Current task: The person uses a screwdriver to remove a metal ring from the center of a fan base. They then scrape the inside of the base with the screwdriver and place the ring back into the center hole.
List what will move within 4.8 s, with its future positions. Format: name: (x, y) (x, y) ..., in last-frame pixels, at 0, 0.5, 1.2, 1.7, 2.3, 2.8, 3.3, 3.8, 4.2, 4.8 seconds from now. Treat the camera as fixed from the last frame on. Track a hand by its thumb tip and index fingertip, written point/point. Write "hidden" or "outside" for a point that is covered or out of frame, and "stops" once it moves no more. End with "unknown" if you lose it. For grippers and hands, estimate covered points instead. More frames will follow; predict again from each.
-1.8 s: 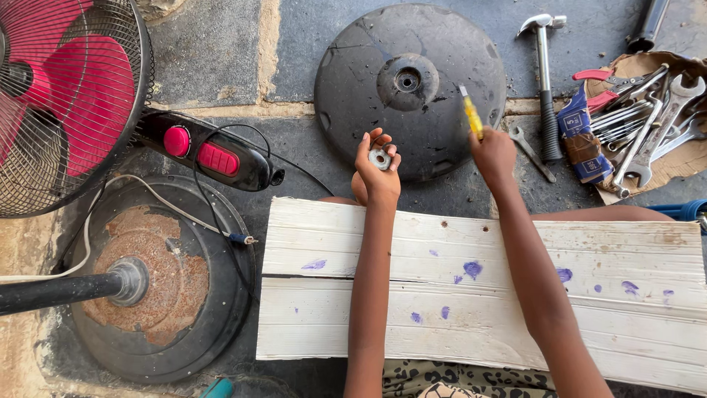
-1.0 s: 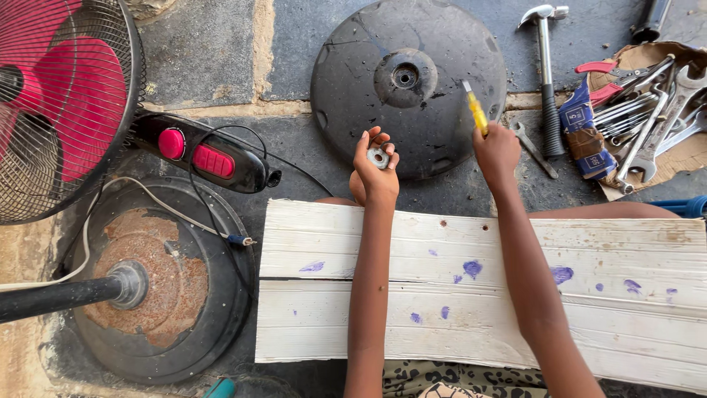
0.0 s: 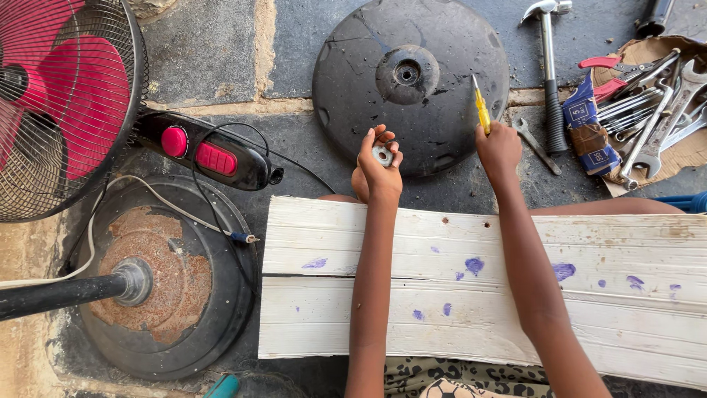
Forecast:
yellow-handled screwdriver: (482, 106) (480, 99) (484, 97) (482, 99) (467, 109) (471, 108) (464, 114) (461, 115) (465, 109) (466, 152)
left hand: (368, 133)/(381, 128) (370, 133)/(384, 128) (373, 133)/(384, 129) (361, 133)/(382, 132) (359, 129)/(386, 129) (354, 129)/(379, 129) (364, 131)/(381, 128) (364, 130)/(380, 128) (365, 131)/(380, 128) (357, 128)/(376, 127)
right hand: (476, 126)/(488, 134) (477, 121)/(489, 130) (475, 119)/(486, 132) (475, 124)/(486, 130) (472, 127)/(482, 138) (467, 124)/(480, 144) (463, 127)/(478, 145) (462, 129)/(474, 147) (460, 128)/(474, 150) (476, 172)/(484, 164)

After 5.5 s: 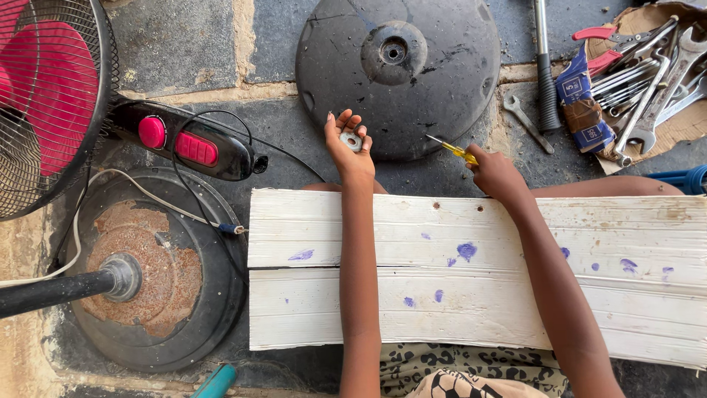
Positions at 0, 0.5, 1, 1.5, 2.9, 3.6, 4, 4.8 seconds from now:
yellow-handled screwdriver: (456, 151) (460, 138) (453, 144) (449, 159) (447, 147) (454, 137) (444, 149) (450, 137)
round metal ring: (350, 140) (352, 141) (357, 139) (326, 146) (333, 145) stops
left hand: (327, 117)/(348, 114) (329, 116)/(350, 113) (337, 114)/(354, 113) (299, 129)/(316, 124) (307, 125)/(326, 121) stops
right hand: (470, 165)/(470, 157) (465, 159)/(468, 155) (460, 158)/(466, 153) (460, 166)/(461, 157) (460, 159)/(464, 154) (458, 158)/(463, 152) (451, 160)/(458, 155) (454, 154)/(462, 149)

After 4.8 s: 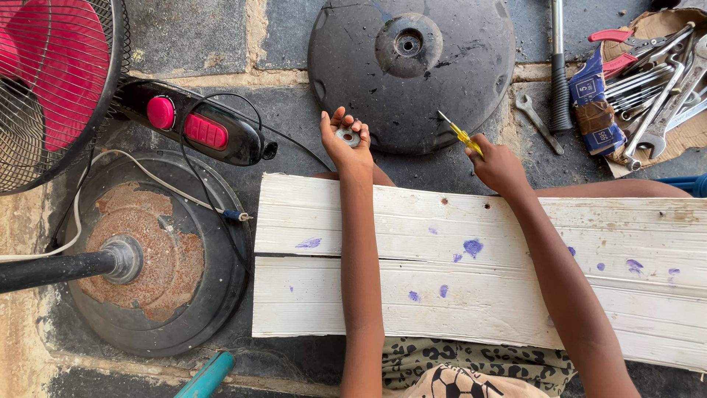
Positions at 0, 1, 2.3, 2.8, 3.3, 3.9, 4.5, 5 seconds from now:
yellow-handled screwdriver: (462, 135) (420, 145) (423, 151) (428, 140) (430, 134) (428, 135) (420, 138) (426, 129)
right hand: (465, 152)/(472, 148) (434, 154)/(439, 149) (434, 162)/(436, 150) (435, 160)/(437, 150) (436, 155)/(439, 141) (432, 153)/(436, 146) (426, 155)/(432, 148) (429, 147)/(436, 142)

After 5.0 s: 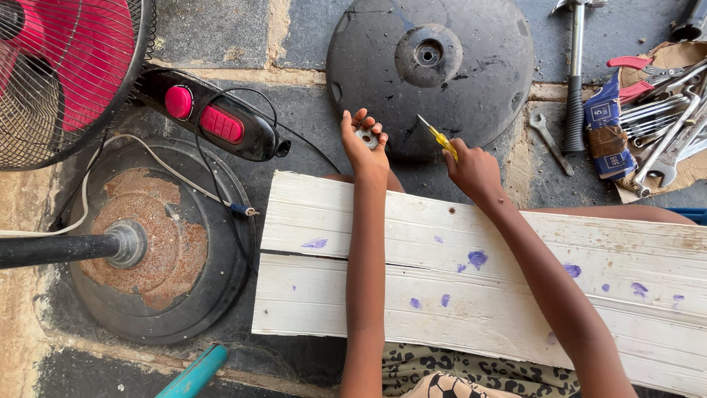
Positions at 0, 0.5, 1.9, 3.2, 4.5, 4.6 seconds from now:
yellow-handled screwdriver: (440, 138) (406, 124) (415, 109) (398, 117) (386, 134) (387, 123)
round metal ring: (366, 138) (359, 138) (328, 144) stops
left hand: (343, 114)/(362, 113) (335, 114)/(353, 111) (300, 135)/(312, 130) (304, 132)/(318, 125) stops
right hand: (442, 156)/(448, 151) (414, 129)/(425, 132) (414, 129)/(425, 130) (401, 135)/(412, 133) stops

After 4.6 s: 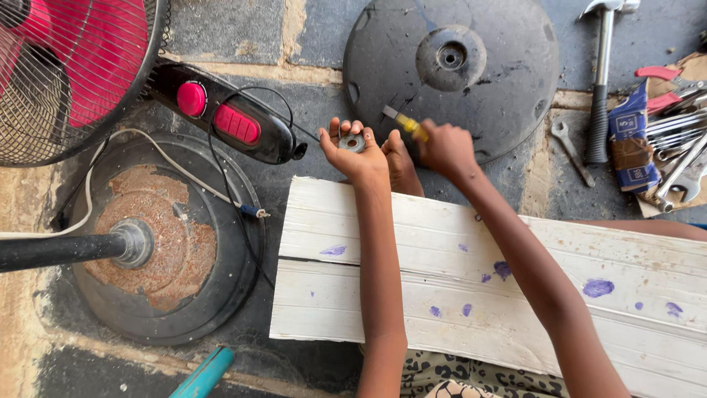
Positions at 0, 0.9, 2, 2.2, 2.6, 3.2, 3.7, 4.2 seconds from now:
yellow-handled screwdriver: (407, 123) (407, 133) (421, 115) (425, 114) (430, 100) (423, 103) (428, 91) (431, 65)
round metal ring: (351, 143) (355, 143) (360, 142) (364, 141) stops
left hand: (320, 128)/(336, 122) (322, 131)/(338, 123) (328, 127)/(345, 119) (331, 125)/(348, 118) (335, 125)/(352, 119) stops
right hand: (419, 136)/(430, 133) (418, 145)/(427, 143) (430, 119)/(441, 119) (433, 121)/(444, 122) (433, 116)/(443, 115) (431, 113)/(443, 114) (430, 108)/(442, 109) (433, 79)/(445, 82)

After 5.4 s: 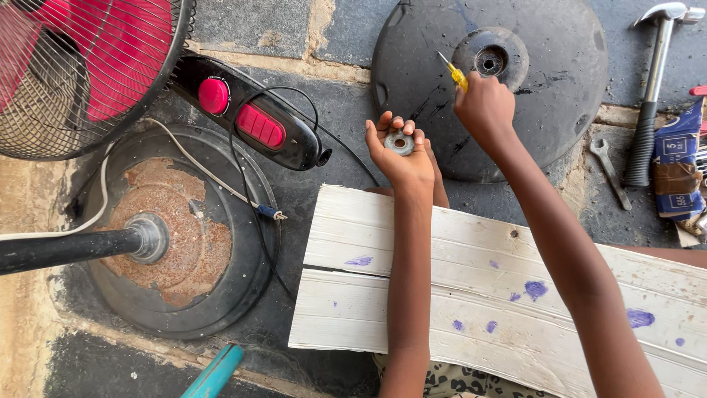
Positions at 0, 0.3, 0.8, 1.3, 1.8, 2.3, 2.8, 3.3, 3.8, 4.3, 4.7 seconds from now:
yellow-handled screwdriver: (456, 74) (460, 45) (453, 59) (460, 55) (461, 50) (466, 51) (458, 52) (449, 41) (453, 27) (411, 32) (455, 18)
round metal ring: (399, 143) (402, 140) (402, 141) (402, 142) (403, 140) (404, 140) (407, 138) (409, 138) (414, 136) stops
left hand: (367, 123)/(389, 118) (370, 121)/(393, 115) (371, 121)/(393, 115) (370, 122)/(392, 117) (372, 121)/(393, 115) (372, 118)/(394, 113) (376, 117)/(399, 112) (377, 116)/(399, 111) (384, 112)/(407, 108) (393, 109)/(415, 107) (392, 109)/(413, 107)
right hand: (465, 83)/(475, 84) (460, 65)/(470, 73) (463, 71)/(472, 76) (463, 68)/(476, 73) (465, 73)/(474, 80) (469, 70)/(481, 74) (458, 77)/(463, 84) (447, 62)/(457, 63) (457, 47)/(466, 47) (427, 44)/(431, 41) (462, 33)/(467, 35)

